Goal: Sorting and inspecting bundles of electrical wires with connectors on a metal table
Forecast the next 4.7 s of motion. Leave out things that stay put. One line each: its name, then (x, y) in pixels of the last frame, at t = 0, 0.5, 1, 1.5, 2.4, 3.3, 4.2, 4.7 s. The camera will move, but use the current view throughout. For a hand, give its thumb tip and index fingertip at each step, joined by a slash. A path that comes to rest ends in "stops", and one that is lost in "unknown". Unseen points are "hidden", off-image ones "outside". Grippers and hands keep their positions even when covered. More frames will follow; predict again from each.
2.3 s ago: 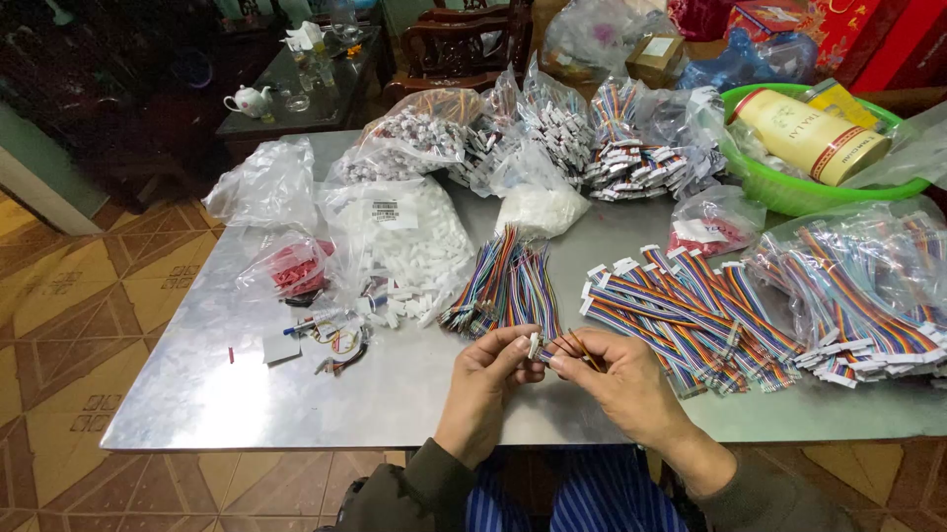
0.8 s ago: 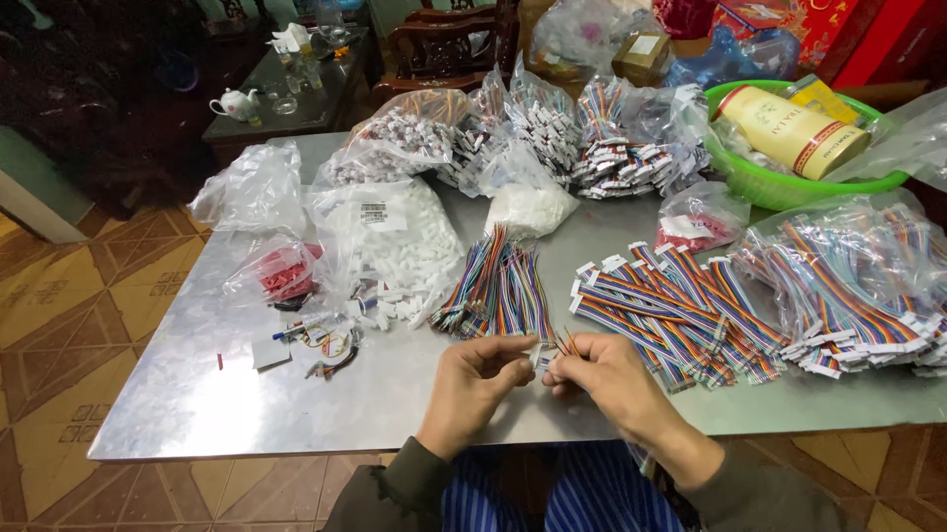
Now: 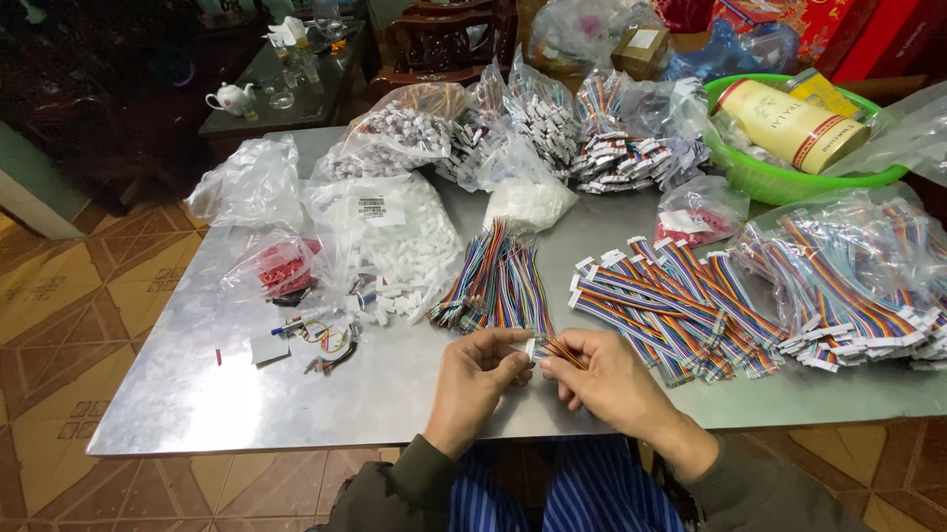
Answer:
rainbow ribbon cable: (565, 355) (564, 357) (547, 358) (541, 361) (538, 337) (564, 432) (600, 421) (597, 409)
small white connector: (531, 350) (532, 353) (528, 346) (525, 346) (512, 255) (500, 375) (506, 402) (519, 366)
left hand: (524, 356)/(533, 335) (524, 359)/(534, 341) (521, 347)/(523, 369) (520, 347)/(519, 372) (558, 380)/(549, 395) (543, 359)/(537, 364) (522, 372)/(519, 381) (518, 368)/(523, 354)
right hand: (541, 363)/(550, 380) (541, 361)/(546, 381) (533, 361)/(545, 382) (528, 366)/(543, 386) (539, 361)/(548, 374) (534, 374)/(556, 393) (558, 343)/(558, 352) (561, 343)/(561, 351)

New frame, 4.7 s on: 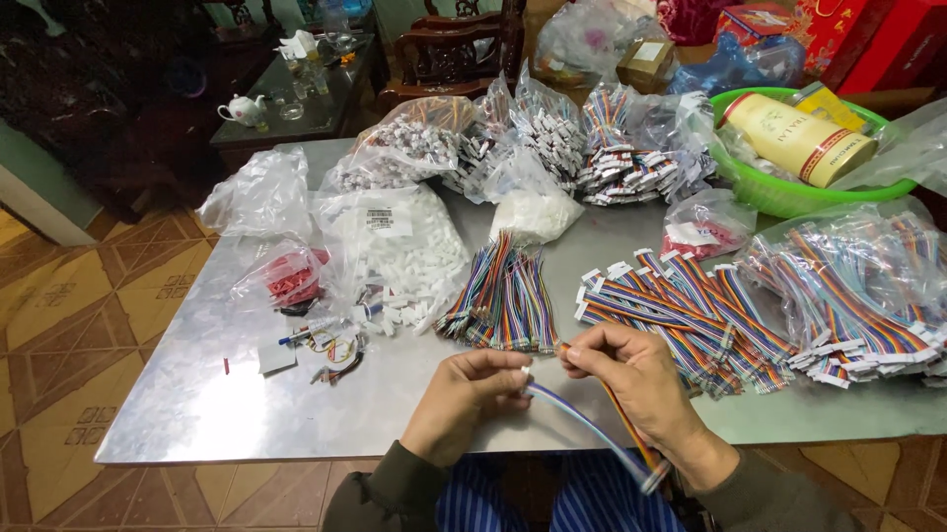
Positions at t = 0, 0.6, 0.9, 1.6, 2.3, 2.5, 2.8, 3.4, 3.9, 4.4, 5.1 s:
rainbow ribbon cable: (604, 421) (602, 441) (602, 441) (595, 446) (598, 448) (596, 444) (599, 447) (599, 447) (561, 393) (560, 389) (637, 320)
small white connector: (525, 377) (534, 369) (533, 369) (535, 369) (540, 367) (536, 366) (536, 368) (542, 370) (539, 367) (539, 367) (580, 309)
left hand: (525, 378)/(529, 365) (526, 365)/(532, 357) (527, 367)/(532, 359) (529, 367)/(533, 358) (540, 375)/(539, 363) (534, 373)/(532, 360) (534, 375)/(532, 363) (544, 378)/(541, 368) (540, 374)/(533, 364) (540, 375)/(535, 364) (530, 359)/(528, 348)
right hand: (567, 353)/(568, 362) (552, 375)/(554, 384) (552, 374)/(556, 386) (549, 376)/(548, 384) (556, 375)/(558, 390) (554, 374)/(554, 389) (554, 375)/(556, 388) (562, 379)/(564, 393) (549, 376)/(549, 390) (550, 372)/(549, 383) (593, 313)/(591, 308)

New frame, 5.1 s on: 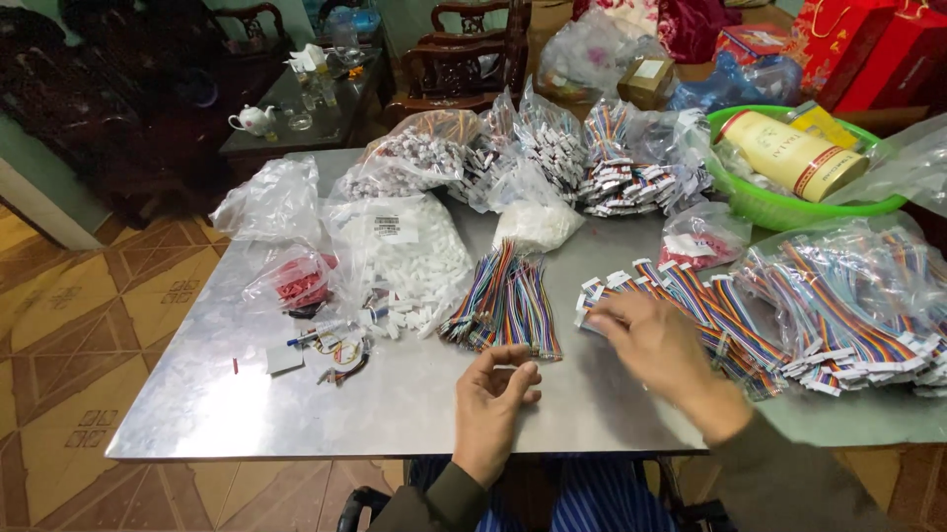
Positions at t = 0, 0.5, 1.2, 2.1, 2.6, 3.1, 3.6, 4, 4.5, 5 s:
rainbow ribbon cable: hidden (540, 314) (551, 321) (549, 347) (559, 372) (566, 371) (575, 371) (583, 387) (604, 397) (573, 452)
left hand: (532, 364)/(530, 354) (532, 367)/(533, 363) (544, 370)/(541, 361) (549, 386)/(544, 395) (551, 408)/(544, 419) (555, 412)/(547, 413) (557, 418)/(555, 422) (567, 430)/(560, 440) (592, 450)/(581, 457) (552, 403)/(544, 402)
right hand: (593, 320)/(592, 316) (534, 347)/(553, 330) (555, 346)/(559, 357) (546, 380)/(548, 389) (550, 394)/(554, 401) (548, 399)/(550, 399) (545, 407)/(548, 405) (558, 394)/(576, 399) (591, 359)/(602, 359) (543, 404)/(569, 425)

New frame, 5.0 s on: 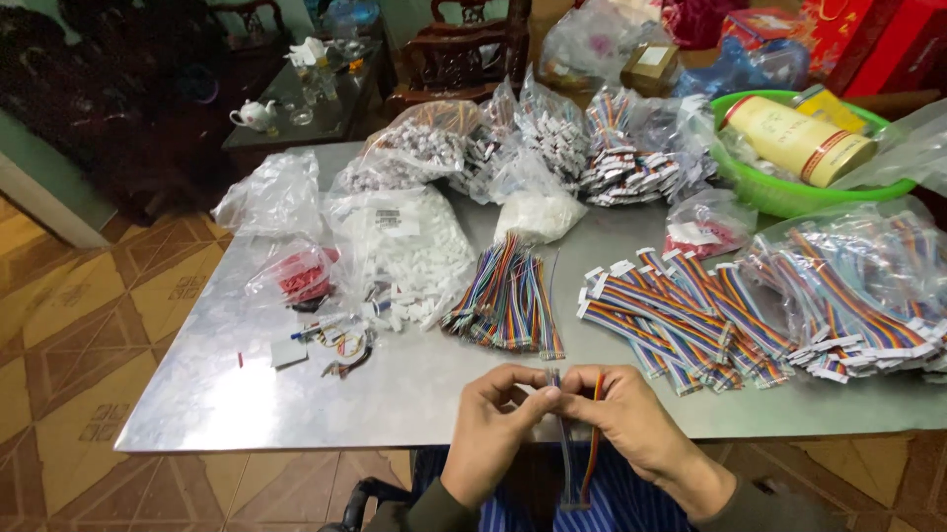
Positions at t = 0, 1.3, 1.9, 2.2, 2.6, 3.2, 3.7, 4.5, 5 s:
rainbow ribbon cable: (577, 440) (581, 450) (596, 402) (588, 393) (578, 377) (603, 393) (594, 425) (586, 460) (556, 382)
left hand: (556, 392)/(548, 391) (553, 389)/(550, 389) (587, 437)/(575, 441) (576, 424)/(568, 437) (563, 408)/(551, 424) (591, 433)/(580, 446) (568, 403)/(569, 392) (558, 396)/(546, 402) (529, 370)/(524, 385)
right hand: (547, 393)/(573, 413) (543, 409)/(564, 421) (584, 353)/(595, 365) (579, 357)/(579, 363) (547, 397)/(565, 412) (592, 346)/(614, 363) (568, 373)/(601, 388) (548, 418)/(563, 428) (535, 384)/(543, 395)

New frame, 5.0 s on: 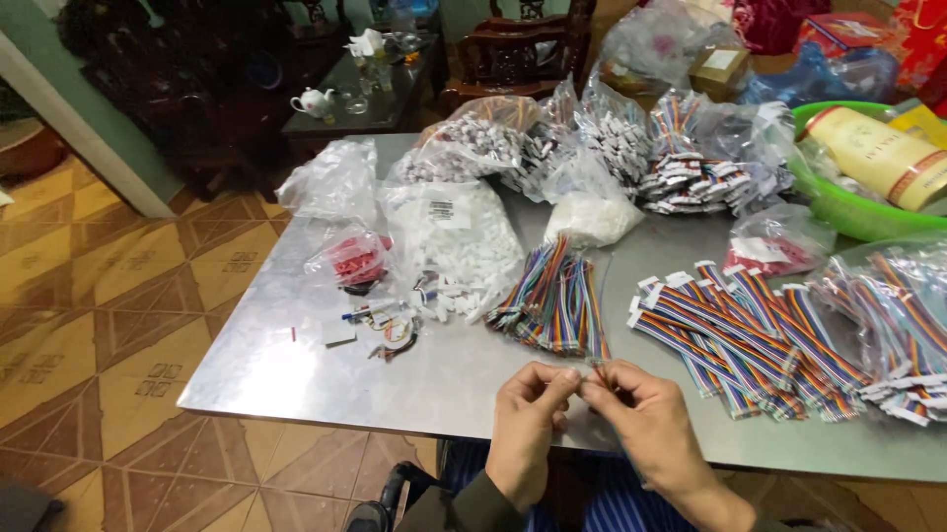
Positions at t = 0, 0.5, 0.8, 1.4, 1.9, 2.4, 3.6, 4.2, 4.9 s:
rainbow ribbon cable: (604, 387) (618, 408) (616, 408) (624, 405) (624, 408) (628, 412) (615, 372) (609, 374) (609, 376)
small white connector: hidden hidden hidden hidden hidden hidden (570, 363) (576, 375) (579, 381)
handful of white connectors: hidden hidden hidden (457, 295) (475, 335) (479, 360) stops
left hand: (577, 372)/(570, 387) (438, 317)/(445, 325) (457, 306)/(454, 285) (479, 318)/(469, 324) (491, 328)/(492, 333) (493, 370)/(486, 351) (569, 365)/(581, 349) (585, 377)/(583, 380) (582, 368)/(576, 392)
right hand: (581, 387)/(589, 399) (588, 379)/(585, 388) (585, 381)/(582, 388) (590, 374)/(590, 384) (592, 377)/(591, 383) (593, 379)/(594, 387) (601, 375)/(615, 398) (594, 380)/(602, 398) (590, 381)/(611, 404)

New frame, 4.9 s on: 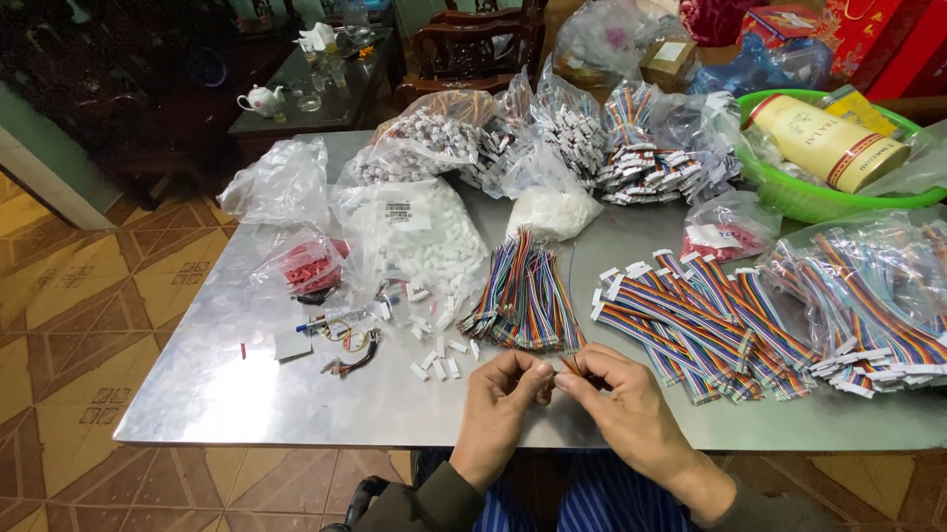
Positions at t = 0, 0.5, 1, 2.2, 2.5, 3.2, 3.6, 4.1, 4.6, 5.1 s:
rainbow ribbon cable: (577, 369) (581, 364) (576, 367) (581, 374) (581, 374) (580, 380) (581, 382) (599, 410) (603, 421) (599, 412)
small white connector: (547, 377) (537, 354) (544, 360) (552, 372) (550, 370) (549, 368) (551, 369) (547, 359) (547, 366) (552, 372)
left hand: (550, 363)/(545, 388) (537, 359)/(534, 344) (539, 360)/(545, 345) (549, 379)/(552, 361) (549, 377)/(553, 360) (547, 372)/(551, 360) (544, 374)/(555, 361) (552, 377)/(550, 351) (553, 378)/(552, 359) (558, 386)/(562, 362)
right hand: (559, 376)/(581, 397) (567, 369)/(572, 385) (562, 372)/(556, 378) (563, 374)/(570, 391) (563, 373)/(568, 393) (558, 386)/(561, 397) (559, 383)/(559, 397) (561, 372)/(565, 384) (558, 376)/(554, 386) (558, 392)/(577, 403)

